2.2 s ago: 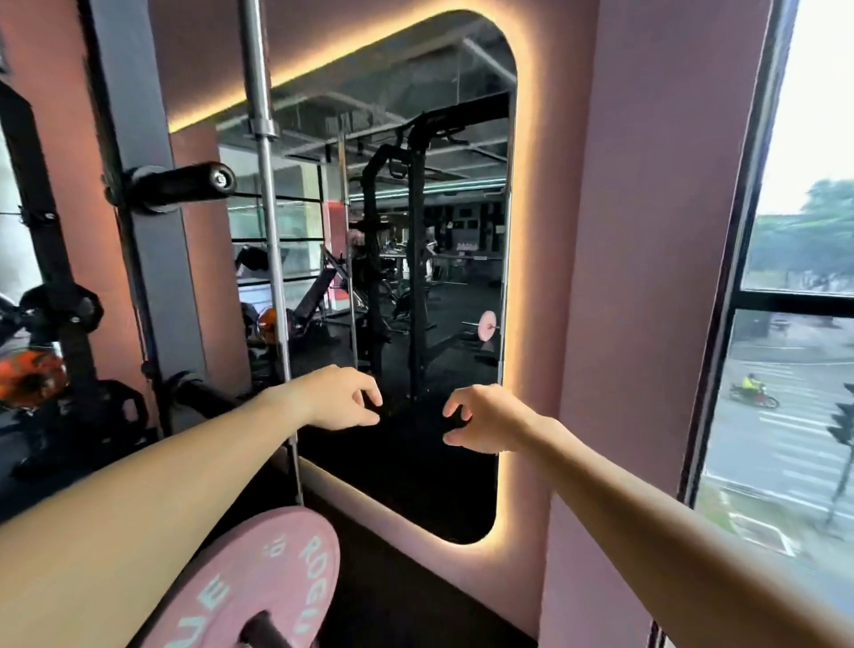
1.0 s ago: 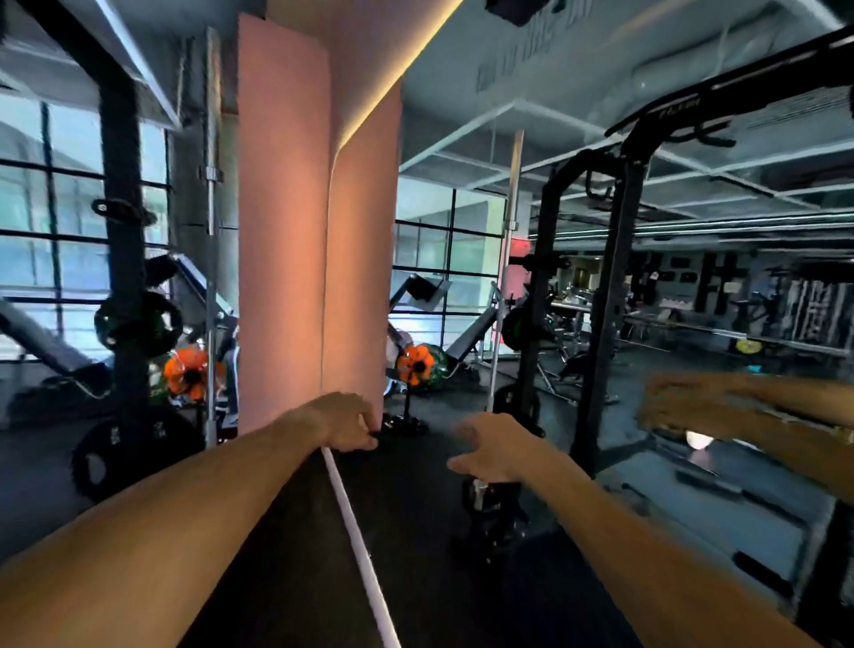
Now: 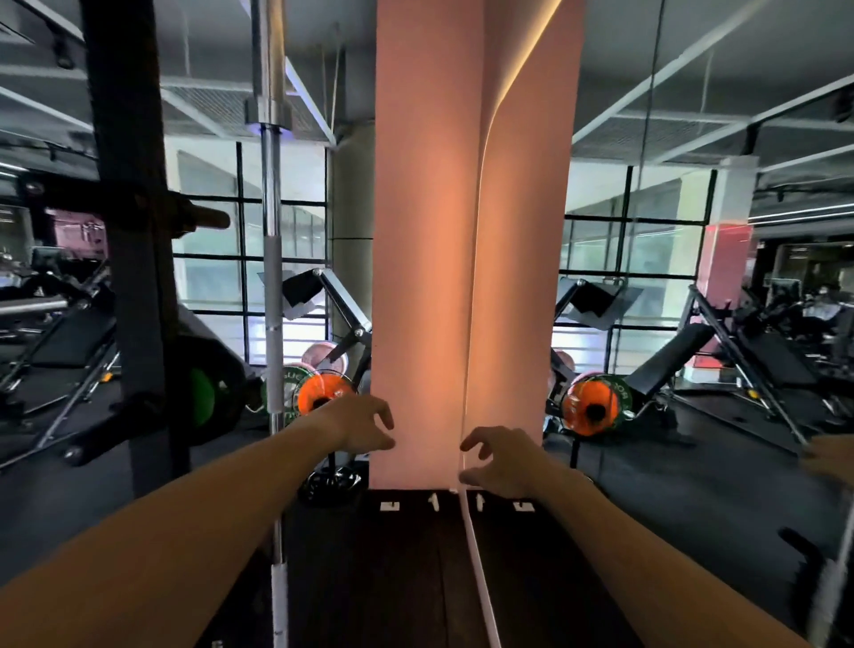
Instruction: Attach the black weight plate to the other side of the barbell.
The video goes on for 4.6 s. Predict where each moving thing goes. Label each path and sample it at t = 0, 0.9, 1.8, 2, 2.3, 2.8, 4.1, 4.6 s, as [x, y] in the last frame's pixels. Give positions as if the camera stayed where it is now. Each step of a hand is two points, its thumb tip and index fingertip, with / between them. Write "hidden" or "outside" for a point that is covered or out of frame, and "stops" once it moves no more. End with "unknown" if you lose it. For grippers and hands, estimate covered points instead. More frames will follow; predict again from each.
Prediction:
black 5 kg Hammer Strength weight plate: [200, 390] [200, 390] [200, 390] [200, 390] [200, 390] [200, 390] [214, 380] [233, 372]
left hand: [396, 441]/[394, 427] [349, 339]/[345, 337] [219, 335]/[207, 335] [203, 338]/[190, 339] [195, 327]/[184, 328] [238, 361]/[224, 361] [239, 347]/[242, 367] [243, 333]/[260, 356]
right hand: [454, 473]/[459, 446] [381, 347]/[379, 340] [234, 334]/[223, 331] [211, 346]/[197, 343] [192, 347]/[177, 344] [221, 355]/[209, 364] [201, 334]/[186, 354] [212, 332]/[209, 350]

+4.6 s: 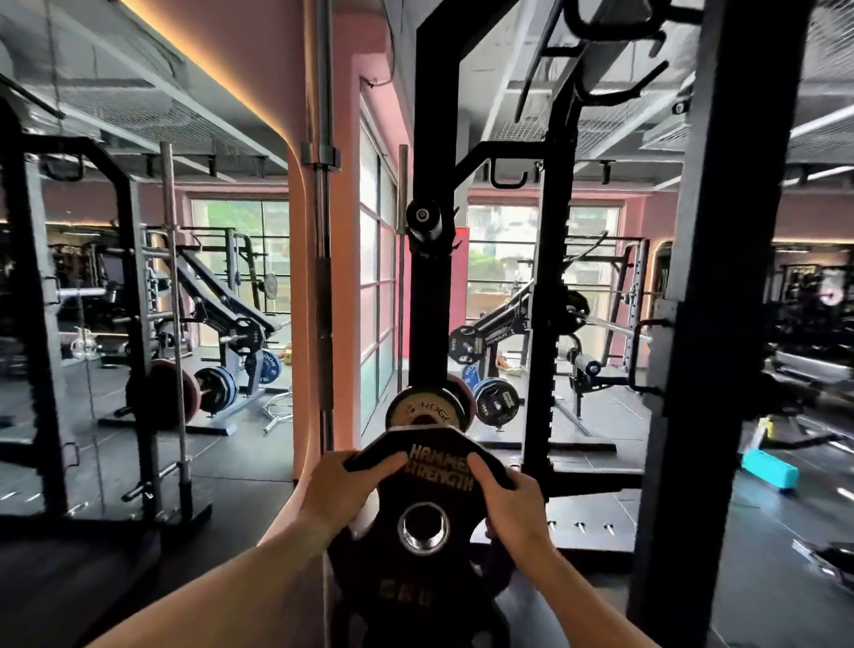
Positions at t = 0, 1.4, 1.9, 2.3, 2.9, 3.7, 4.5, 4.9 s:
black 5 kg Hammer Strength weight plate: [423, 525] outside outside outside outside outside [814, 410] [811, 402]

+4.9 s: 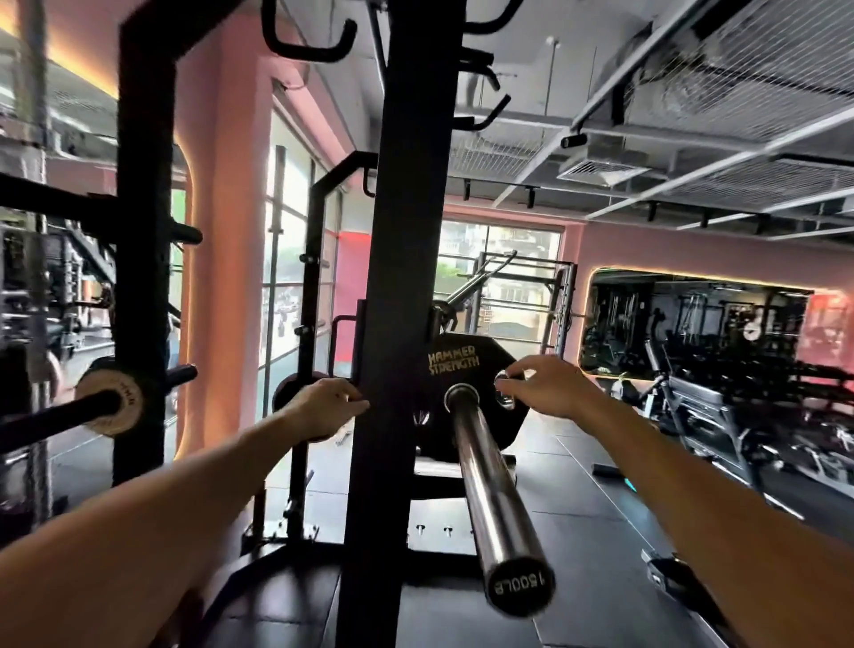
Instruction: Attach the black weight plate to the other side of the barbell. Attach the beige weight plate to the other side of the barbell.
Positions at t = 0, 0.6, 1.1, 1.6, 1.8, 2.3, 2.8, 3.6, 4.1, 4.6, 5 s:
small beige Rogue weight plate: [109, 402] [109, 402] [109, 402] [109, 402] [109, 402] [115, 399] [89, 408] outside [95, 492] outside [478, 607]
left hand: [366, 406]/[361, 405] [119, 498]/[111, 501] outside outside [1, 396]/[6, 396] [99, 374]/[96, 374] [75, 384]/[72, 389] outside [104, 464]/[98, 467] [370, 582]/[353, 578] [474, 551]/[456, 545]
right hand: [494, 382]/[502, 377] [272, 473]/[288, 468] outside/[12, 495] [43, 456]/[77, 441] [96, 415]/[118, 403] [135, 384]/[144, 388] [93, 388]/[114, 386] outside/[8, 441] [94, 476]/[124, 459] [413, 645]/[421, 580] [511, 580]/[508, 543]

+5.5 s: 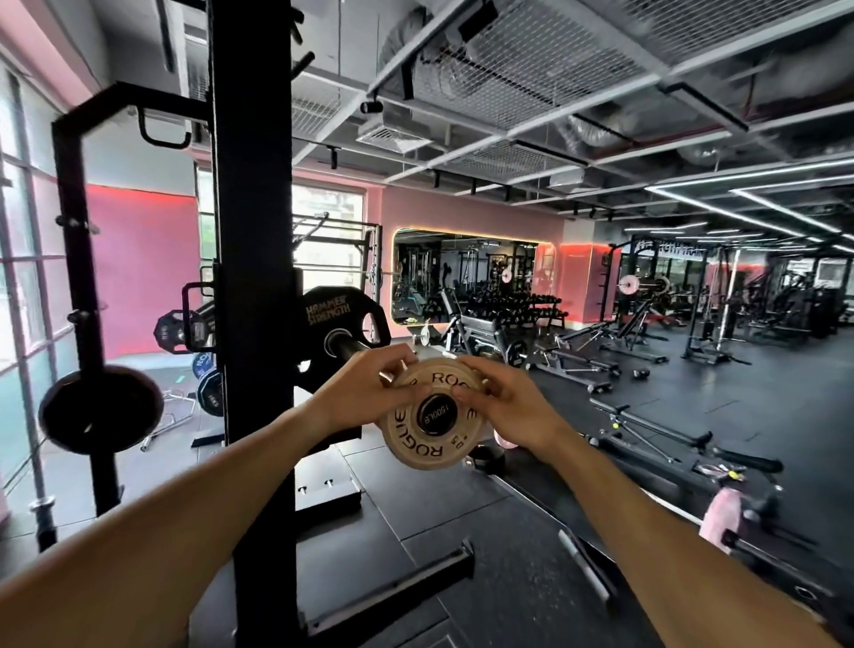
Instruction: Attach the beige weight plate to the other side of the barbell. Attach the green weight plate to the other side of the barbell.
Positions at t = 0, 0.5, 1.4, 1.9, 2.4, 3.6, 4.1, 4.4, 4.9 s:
small beige Rogue weight plate: [435, 414] [402, 391] [347, 355] [336, 346] stops
left hand: [428, 387]/[417, 379] [404, 370]/[392, 363] [336, 352]/[323, 340] [325, 344]/[321, 328] [321, 338]/[316, 326] outside outside outside outside
right hand: [454, 389]/[445, 361] [423, 373]/[420, 352] [369, 348]/[373, 342] [363, 341]/[365, 324] [369, 343]/[363, 326] outside outside outside outside

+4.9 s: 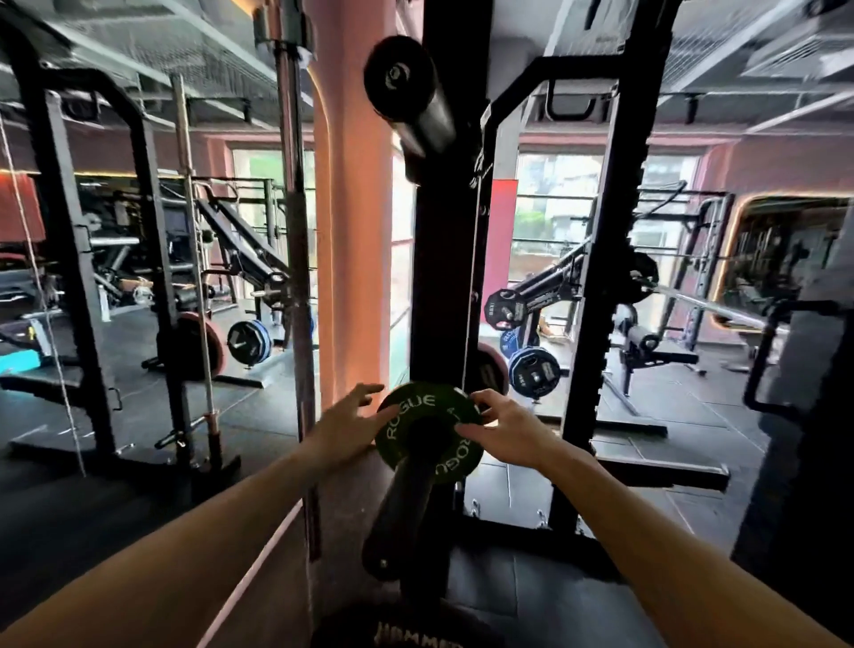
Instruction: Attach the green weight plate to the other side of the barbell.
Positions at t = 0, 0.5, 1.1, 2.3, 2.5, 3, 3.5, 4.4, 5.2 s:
small green Rogue weight plate: [428, 434] [422, 450] [400, 616] hidden hidden hidden hidden outside outside
left hand: [397, 407]/[385, 387] [396, 429]/[386, 435] [360, 565]/[347, 559] unknown
right hand: [456, 425]/[462, 401] [443, 443]/[455, 424] [456, 608]/[474, 583] unknown

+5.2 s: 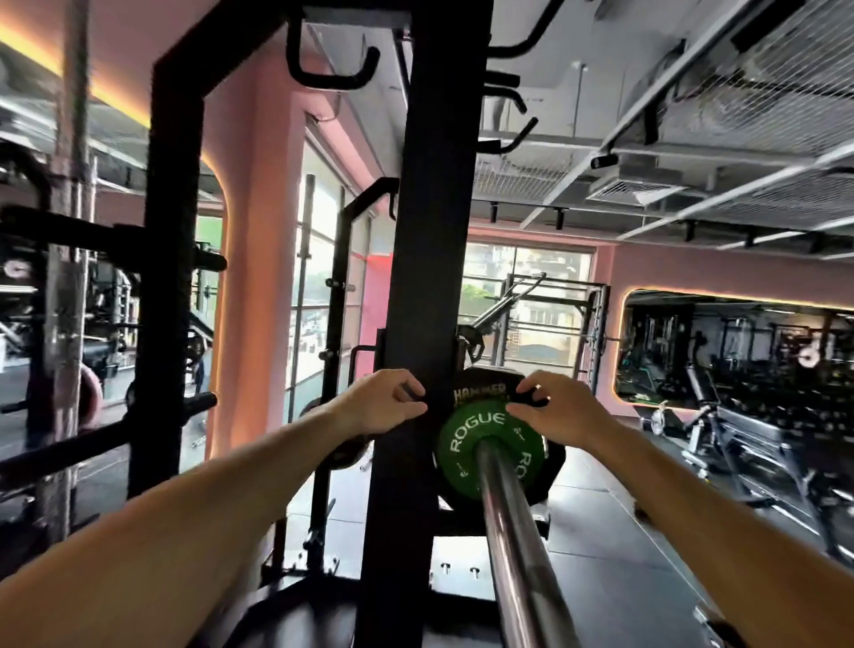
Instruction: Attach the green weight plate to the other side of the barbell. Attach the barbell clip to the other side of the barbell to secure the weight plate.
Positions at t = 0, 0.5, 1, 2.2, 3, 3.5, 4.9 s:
black barbell clip collar: hidden [139, 246] [139, 246] [134, 243] outside [280, 518] [509, 488]
left hand: [424, 408]/[420, 398] [286, 408]/[287, 402] outside [108, 286]/[111, 242] outside [233, 537]/[259, 467] [472, 490]/[483, 457]
right hand: [506, 407]/[514, 392] [367, 396]/[380, 386] [63, 386]/[91, 357] [114, 263]/[145, 226] outside [243, 606]/[339, 478] [558, 513]/[529, 462]

